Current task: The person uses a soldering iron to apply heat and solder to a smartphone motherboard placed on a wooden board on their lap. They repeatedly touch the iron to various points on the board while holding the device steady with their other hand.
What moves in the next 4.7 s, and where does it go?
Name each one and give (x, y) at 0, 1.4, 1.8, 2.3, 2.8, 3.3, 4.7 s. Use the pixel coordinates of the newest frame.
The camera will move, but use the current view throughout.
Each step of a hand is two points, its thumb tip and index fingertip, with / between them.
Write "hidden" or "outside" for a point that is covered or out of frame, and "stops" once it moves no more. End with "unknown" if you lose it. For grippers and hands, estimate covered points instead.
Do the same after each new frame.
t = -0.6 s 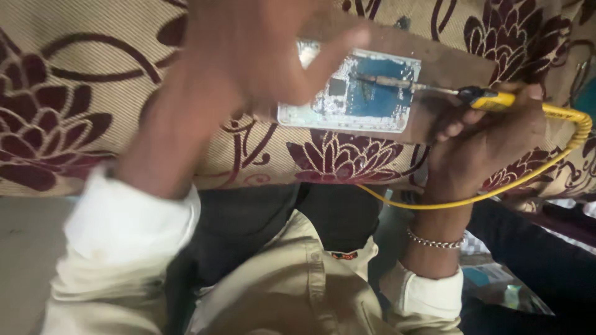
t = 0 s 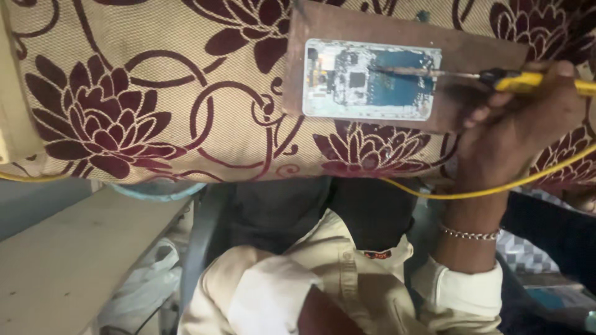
yellow soldering iron: (508, 80) (477, 116) (471, 94) (460, 92) (457, 89) stops
opened white smartphone with motherboard: (371, 80) (371, 80) (363, 119) (352, 114) (349, 107) (350, 105) (349, 100)
left hand: (382, 209)/(392, 193) (391, 227)/(409, 195) (335, 158)/(329, 91) (334, 150)/(333, 98) (334, 142)/(333, 89) (333, 142)/(331, 87) (331, 138)/(327, 86)
right hand: (559, 93)/(521, 96) (528, 101)/(502, 106) (514, 73)/(484, 85) (505, 73)/(474, 84) (503, 72)/(471, 84) (503, 76)/(473, 83) (498, 71)/(469, 82)

